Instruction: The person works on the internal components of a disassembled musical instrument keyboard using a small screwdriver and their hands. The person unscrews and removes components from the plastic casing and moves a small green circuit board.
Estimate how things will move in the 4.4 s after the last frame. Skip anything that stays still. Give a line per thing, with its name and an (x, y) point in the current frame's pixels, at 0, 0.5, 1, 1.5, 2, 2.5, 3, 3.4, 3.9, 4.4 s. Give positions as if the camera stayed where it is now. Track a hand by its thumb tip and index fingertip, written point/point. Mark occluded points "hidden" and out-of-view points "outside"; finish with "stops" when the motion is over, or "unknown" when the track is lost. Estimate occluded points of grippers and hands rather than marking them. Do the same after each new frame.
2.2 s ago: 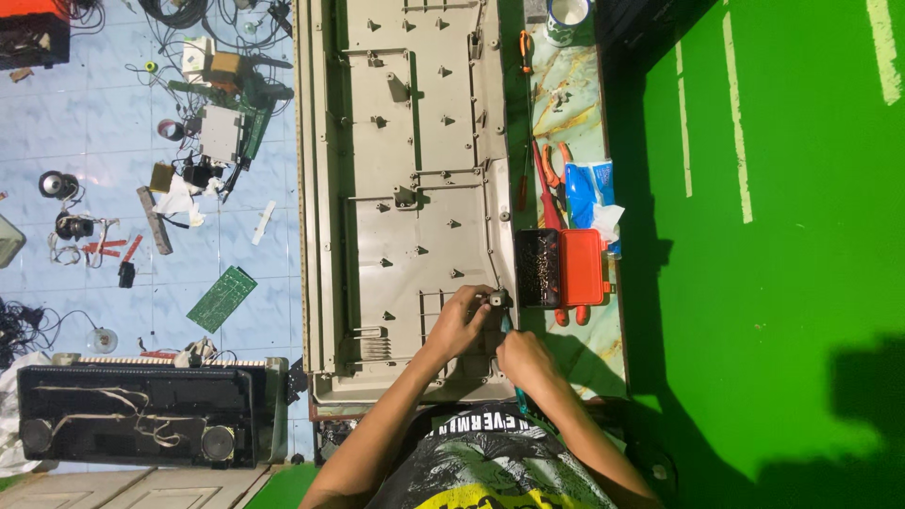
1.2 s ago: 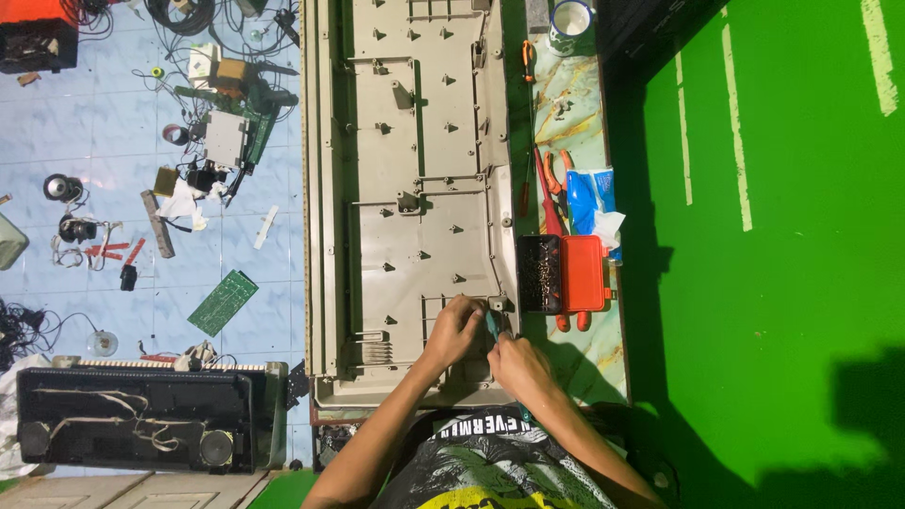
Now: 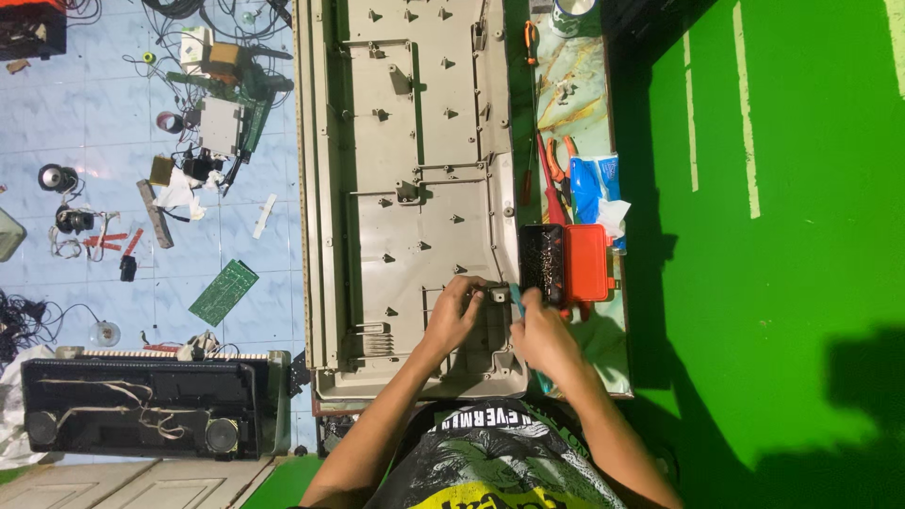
teal toothbrush: (520, 308) (521, 307) (518, 311) (509, 318) (500, 290) (488, 237) (458, 238) (416, 246) (322, 258) (234, 285)
left hand: (482, 293)/(482, 282) (487, 294)/(487, 282) (486, 296)/(488, 283) (477, 294)/(480, 284) (472, 285)/(471, 271) (456, 259)/(446, 235) (431, 271)/(417, 244) (392, 279)/(369, 256) (305, 293)/(279, 272) (226, 323)/(195, 306)
right hand: (520, 324)/(529, 311) (523, 328)/(525, 306) (519, 335)/(522, 314) (508, 342)/(508, 320) (503, 309)/(503, 287) (493, 248)/(492, 228) (470, 252)/(461, 233) (430, 258)/(419, 239) (335, 269)/(326, 250) (249, 292)/(236, 278)

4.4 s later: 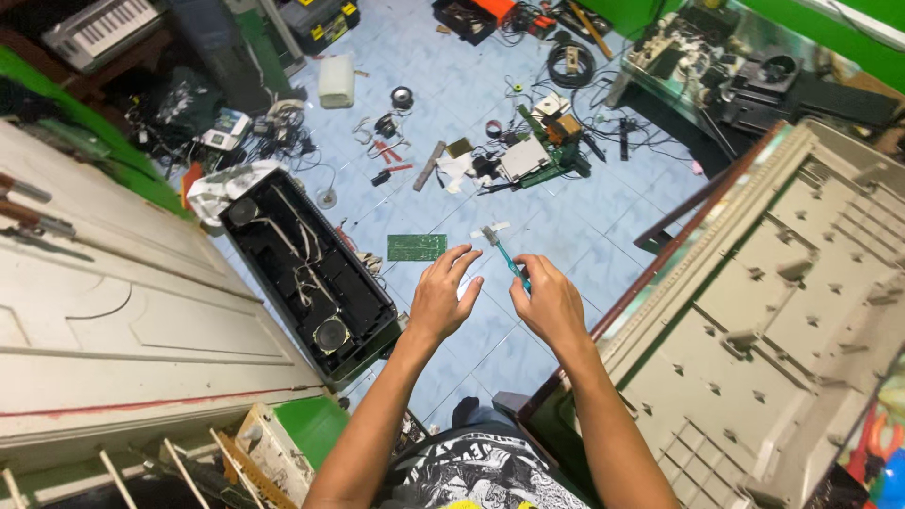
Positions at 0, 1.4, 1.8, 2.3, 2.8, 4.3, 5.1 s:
teal toothbrush: (512, 264) (434, 175) (534, 205) (633, 251) (637, 329) (609, 394) (600, 349)
left hand: (480, 281)/(478, 252) (404, 198)/(392, 173) (507, 198)/(512, 173) (611, 219)/(634, 205) (644, 282)/(673, 287) (624, 369)/(646, 389) (640, 337)/(651, 347)
right hand: (516, 279)/(517, 262) (443, 187)/(442, 173) (536, 218)/(541, 203) (624, 260)/(641, 254) (620, 332)/(638, 340) (594, 386)/(604, 404) (593, 347)/(588, 350)

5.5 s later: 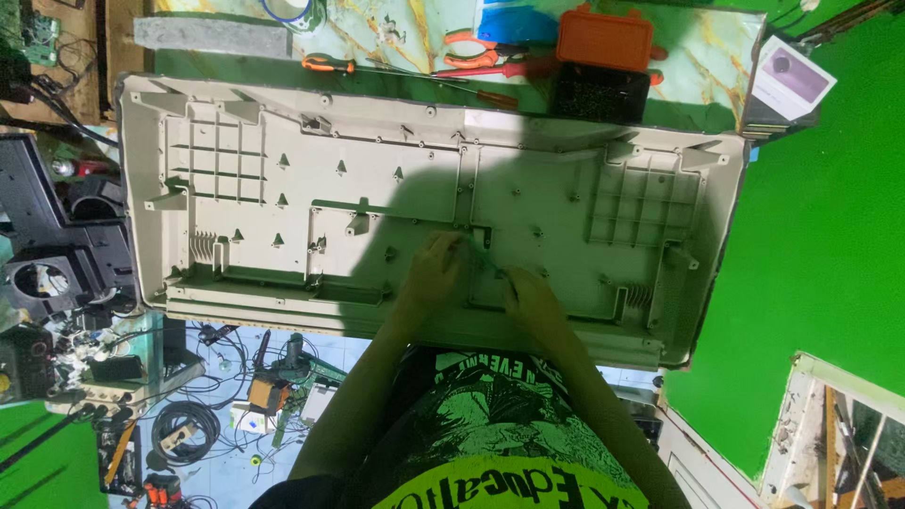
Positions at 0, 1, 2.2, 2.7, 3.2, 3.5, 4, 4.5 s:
teal toothbrush: (495, 269) hidden (500, 253) (504, 256) (509, 261) (501, 252) (501, 241) (513, 249)
left hand: (461, 252)/(464, 228) (472, 286)/(472, 269) (467, 255)/(471, 228) (472, 243)/(479, 222) (475, 250)/(482, 224) (470, 238)/(475, 217) (470, 220)/(470, 200) (464, 224)/(466, 204)
right hand: (503, 281)/(502, 261) (514, 307)/(513, 296) (503, 278)/(513, 267) (496, 272)/(511, 259) (498, 272)/(512, 260) (503, 265)/(508, 249) (510, 255)/(505, 233) (532, 258)/(527, 244)

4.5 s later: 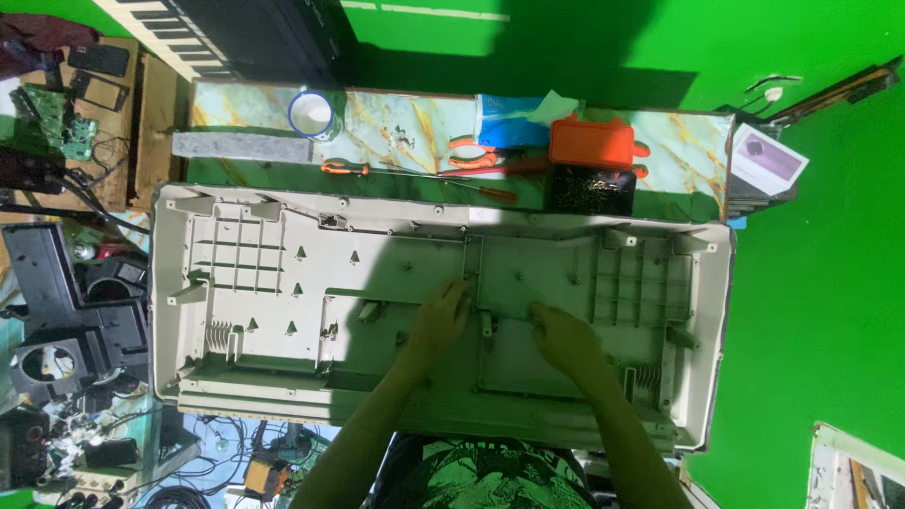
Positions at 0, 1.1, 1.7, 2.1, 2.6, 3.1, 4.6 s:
teal toothbrush: (518, 318) (501, 278) (495, 307) (491, 296) (491, 304) (501, 313) (505, 321)
right hand: (536, 327)/(530, 313) (506, 304)/(511, 289) (505, 331)/(506, 326) (494, 320)/(496, 306) (508, 329)/(505, 317) (511, 337)/(511, 327) (521, 330)/(514, 331)

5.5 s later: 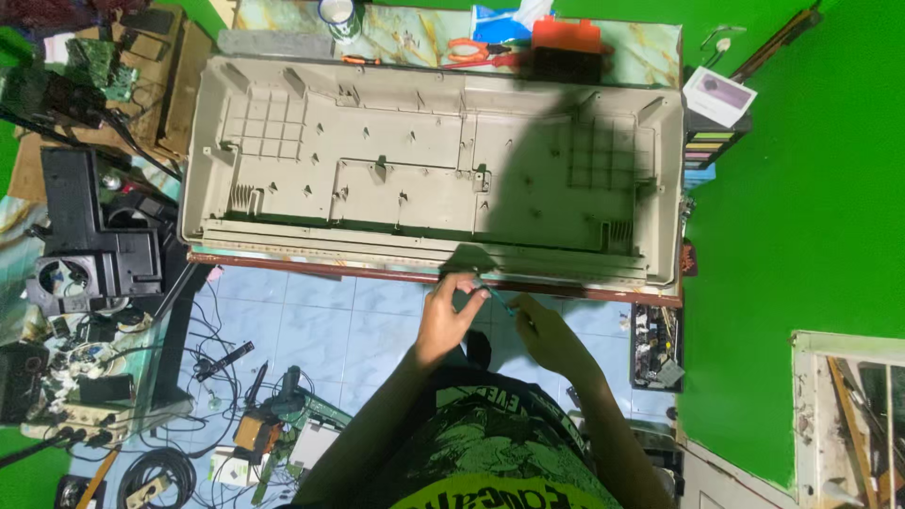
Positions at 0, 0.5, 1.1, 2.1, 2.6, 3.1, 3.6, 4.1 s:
teal toothbrush: (503, 301) (506, 317) (509, 312) (503, 212) (502, 198) (500, 204) (497, 235) (501, 236)
left hand: (483, 293)/(472, 277) (480, 296)/(481, 297) (489, 297)/(484, 294) (480, 215)/(477, 198) (473, 201)/(469, 183) (468, 209)/(465, 194) (465, 215)/(463, 203) (454, 216)/(456, 206)
right hand: (517, 318)/(509, 308) (519, 330)/(517, 312) (520, 329)/(520, 317) (516, 229)/(514, 222) (512, 220)/(513, 211) (509, 220)/(508, 205) (502, 247)/(503, 236) (506, 248)/(506, 236)

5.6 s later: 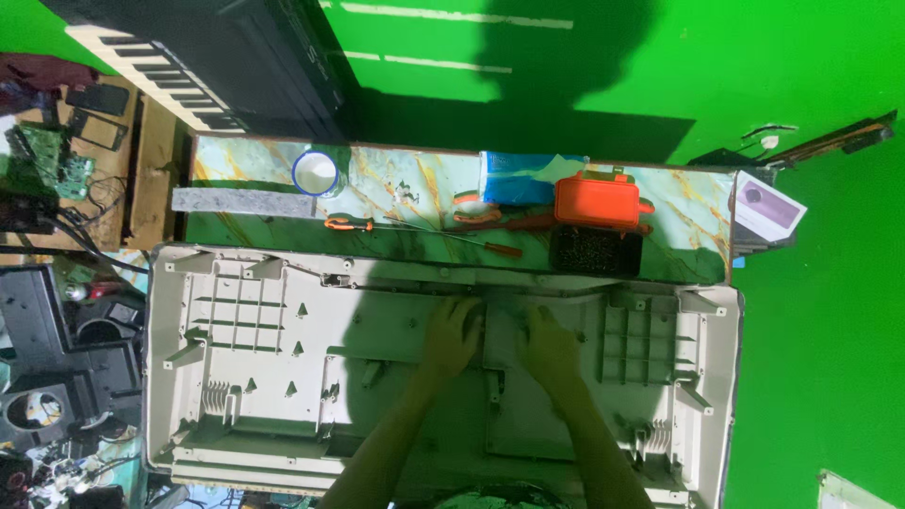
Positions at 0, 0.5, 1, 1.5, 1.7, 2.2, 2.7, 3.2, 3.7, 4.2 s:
teal toothbrush: (520, 320) (518, 314) (505, 304) (501, 308) (496, 307) (497, 292) (499, 314) (509, 297) (504, 304) (500, 314)
left hand: (476, 319)/(475, 298) (472, 315)/(469, 298) (467, 307)/(468, 292) (461, 306)/(462, 291) (461, 309)/(461, 293) (453, 304)/(451, 287) stops
right hand: (519, 332)/(528, 309) (524, 332)/(537, 313) (512, 320)/(513, 302) (503, 319)/(504, 300) (503, 321)/(506, 296) (520, 322)/(510, 297) (512, 335)/(507, 317) (526, 323)/(524, 303) (510, 325)/(514, 299) (513, 339)/(514, 327)

